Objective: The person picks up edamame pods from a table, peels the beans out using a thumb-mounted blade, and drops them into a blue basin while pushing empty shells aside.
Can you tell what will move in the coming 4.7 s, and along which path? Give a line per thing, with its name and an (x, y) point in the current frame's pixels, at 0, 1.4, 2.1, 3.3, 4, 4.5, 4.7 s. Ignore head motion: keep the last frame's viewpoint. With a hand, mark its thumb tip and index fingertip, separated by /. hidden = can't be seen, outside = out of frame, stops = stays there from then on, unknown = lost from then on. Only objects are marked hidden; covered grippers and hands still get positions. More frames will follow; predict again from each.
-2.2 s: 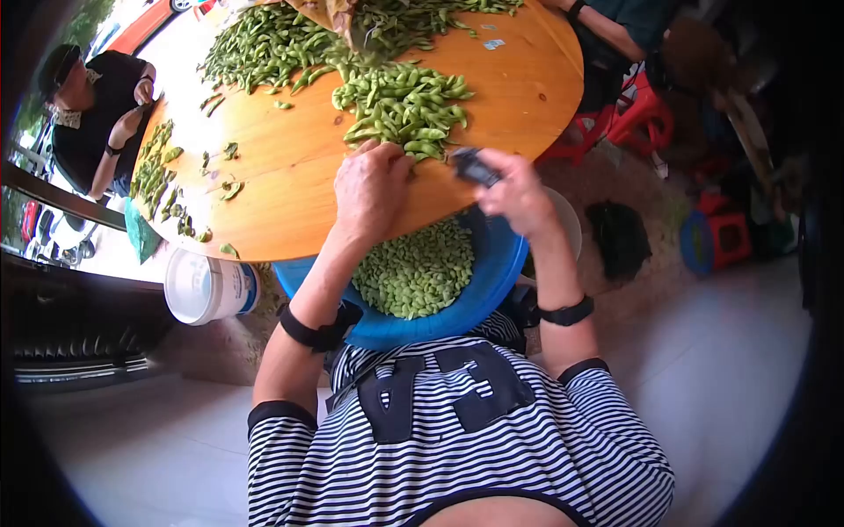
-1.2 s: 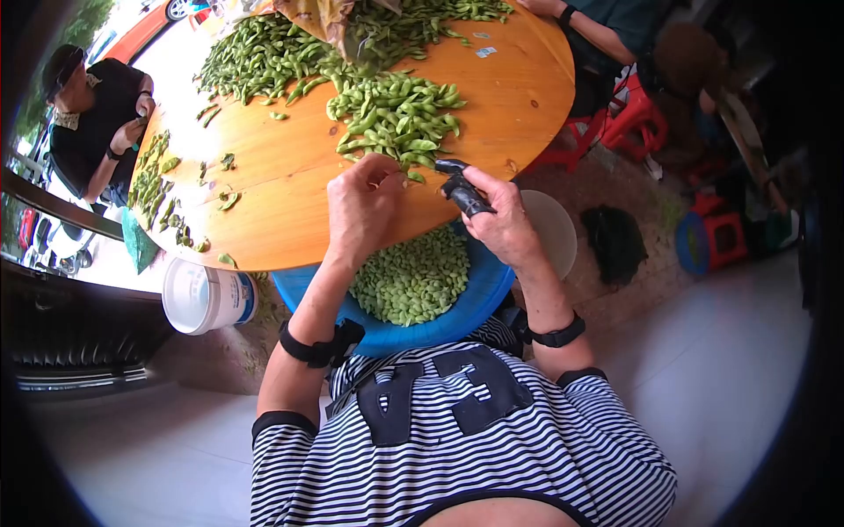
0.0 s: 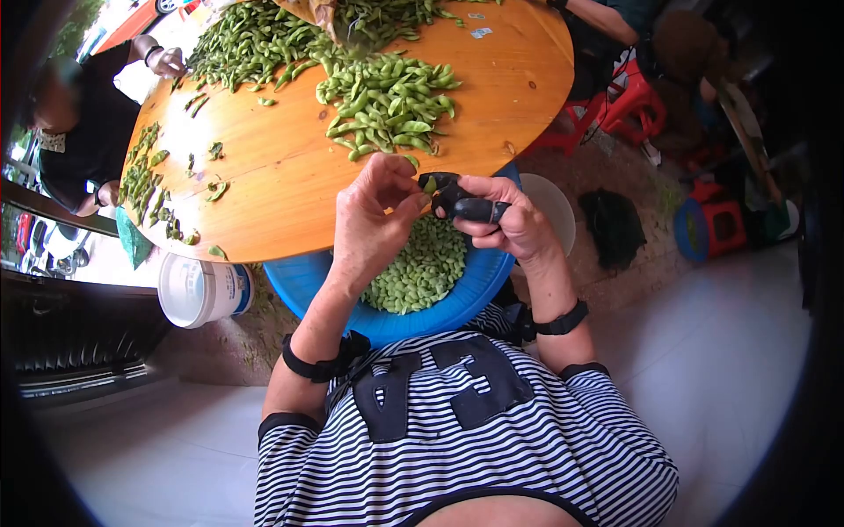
green edamame pod: (430, 186) (407, 161) hidden hidden hidden hidden hidden
green edamame pod: hidden hidden hidden (417, 183) (408, 195) stops
left hand: (422, 197)/(410, 175) (402, 230)/(413, 210) (350, 157)/(351, 148) (407, 182)/(412, 194) (396, 186)/(408, 205) (401, 188)/(418, 193) (398, 194)/(411, 190)
right hand: (488, 206)/(456, 196) (440, 186)/(433, 166) (587, 152)/(585, 125) (464, 204)/(431, 186) (451, 226)/(425, 205) (436, 223)/(425, 190) (432, 234)/(420, 201)

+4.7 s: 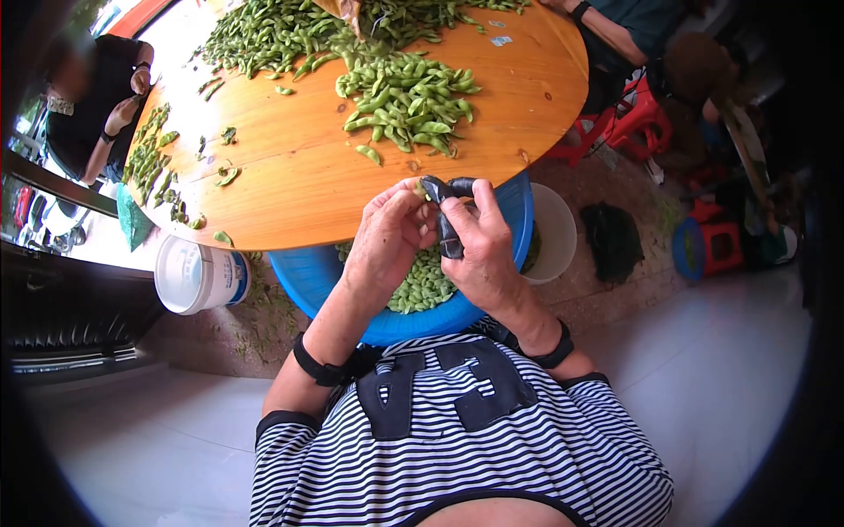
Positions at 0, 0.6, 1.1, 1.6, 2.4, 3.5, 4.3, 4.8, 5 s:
green edamame pod: (422, 192) (539, 183) hidden hidden hidden hidden hidden hidden hidden
green edamame pod: (369, 154) (369, 154) (406, 157) (443, 178) (438, 195) hidden hidden hidden hidden
green edamame pod: hidden hidden hidden hidden hidden hidden (437, 162) (443, 178) (441, 179)
left hand: (416, 193)/(430, 190) (432, 241)/(442, 238) (402, 168)/(403, 160) (435, 179)/(434, 184) (432, 194)/(439, 205) (416, 144)/(429, 136) (416, 168)/(419, 166) (429, 180)/(442, 181) (445, 203)/(433, 192)
right hand: (447, 235)/(439, 201) (563, 216)/(559, 188) (501, 205)/(487, 172) (474, 212)/(447, 184) (471, 224)/(452, 196) (589, 216)/(589, 195) (477, 197)/(451, 178) (483, 201)/(456, 177) (474, 212)/(448, 188)

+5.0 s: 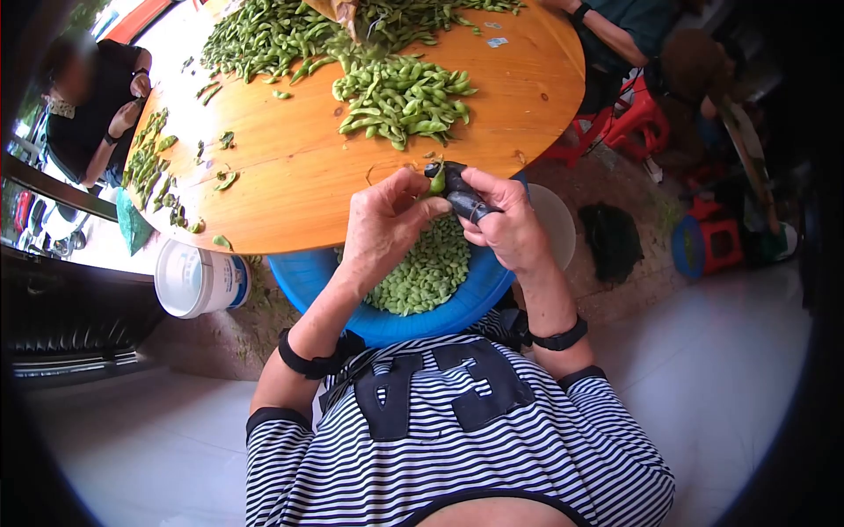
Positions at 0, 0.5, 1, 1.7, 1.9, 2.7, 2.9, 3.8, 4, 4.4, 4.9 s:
green edamame pod: hidden hidden hidden (436, 163) (442, 167) (425, 179) (419, 185) hidden hidden hidden hidden
left hand: (441, 205)/(430, 194) (414, 179)/(424, 187) (426, 183)/(436, 188) (424, 180)/(426, 191) (432, 182)/(431, 193) (433, 197)/(429, 208) (426, 204)/(428, 218) (419, 166)/(414, 123) (347, 152)/(353, 139) (324, 145)/(332, 142) (417, 137)/(420, 124)
right hand: (470, 213)/(444, 189) (464, 204)/(439, 184) (452, 209)/(437, 183) (472, 205)/(450, 184) (474, 218)/(444, 191) (469, 228)/(446, 199) (466, 232)/(441, 204) (463, 231)/(445, 204) (395, 221)/(370, 216) (550, 144)/(547, 131) (508, 163)/(497, 139)

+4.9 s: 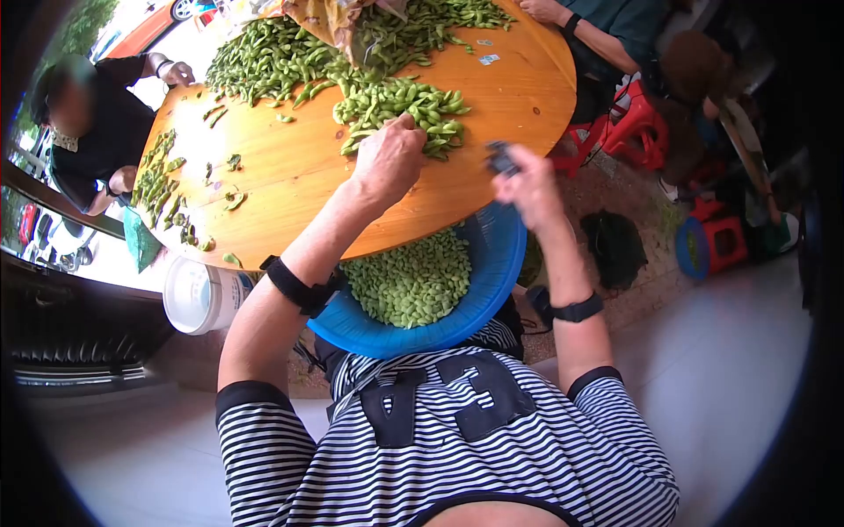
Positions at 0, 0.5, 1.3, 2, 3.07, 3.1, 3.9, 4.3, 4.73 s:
green edamame pod: hidden (439, 149) (455, 196) (440, 207) (412, 214) (411, 214) (423, 213) (425, 216) (415, 217)
left hand: (415, 156)/(417, 144) (425, 164)/(426, 162) (439, 211)/(443, 207) (430, 219)/(435, 212) (420, 221)/(432, 218) (420, 221)/(433, 214) (412, 215)/(430, 230) (400, 212)/(419, 214) (404, 229)/(418, 207)
right hand: (502, 178)/(491, 155) (482, 190)/(456, 166) (477, 221)/(449, 198) (481, 223)/(452, 208) (443, 243)/(429, 220) (440, 244)/(428, 222) (464, 237)/(432, 216) (479, 231)/(447, 214) (457, 237)/(430, 219)

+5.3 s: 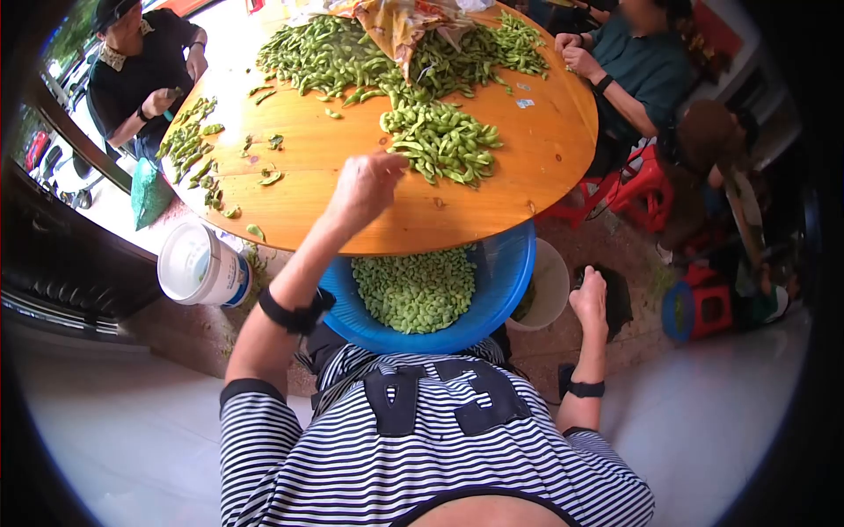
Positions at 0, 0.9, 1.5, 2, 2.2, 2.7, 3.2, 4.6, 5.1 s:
green edamame pod: hidden (451, 190) (461, 202) (448, 207) (447, 207) (448, 211) (444, 200) (580, 245) hidden
left hand: (402, 172)/(405, 164) (443, 200)/(438, 204) (445, 199)/(445, 209) (450, 221)/(446, 214) (455, 218)/(453, 211) (446, 212)/(459, 208) (441, 204)/(461, 191) (415, 193)/(417, 188) (428, 189)/(422, 189)
right hand: (584, 285)/(586, 273) (477, 229)/(455, 205) (487, 234)/(468, 211) (479, 243)/(461, 219) (480, 242)/(462, 220) (474, 243)/(464, 221) (463, 237)/(462, 207) (604, 259)/(604, 241) (506, 245)/(485, 221)

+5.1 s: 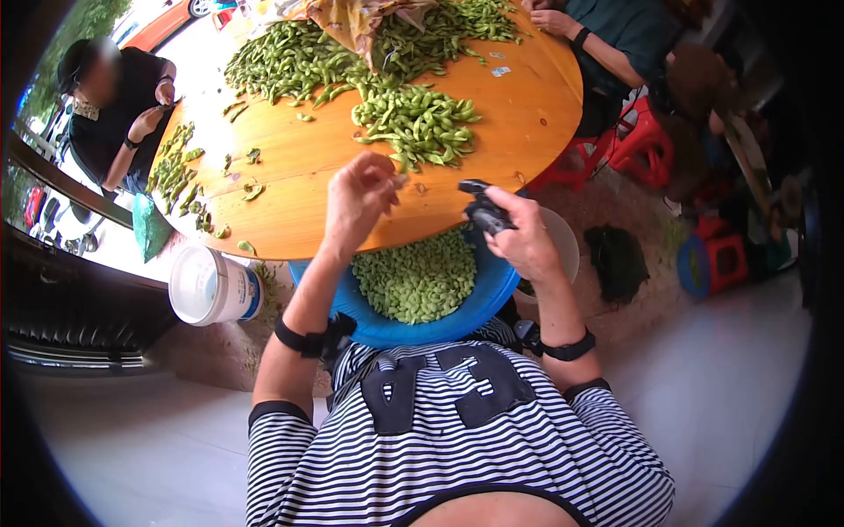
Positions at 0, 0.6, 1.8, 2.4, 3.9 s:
green edamame pod: (397, 180) (441, 193) (522, 193) hidden hidden
green edamame pod: hidden hidden hidden (400, 157) (427, 204)
left hand: (403, 177)/(398, 178) (429, 205)/(429, 201) (436, 247)/(453, 231) (401, 163)/(401, 160) (425, 214)/(443, 198)
right hand: (494, 222)/(467, 201) (473, 229)/(448, 215) (542, 225)/(533, 197) (511, 221)/(490, 192) (460, 243)/(445, 213)

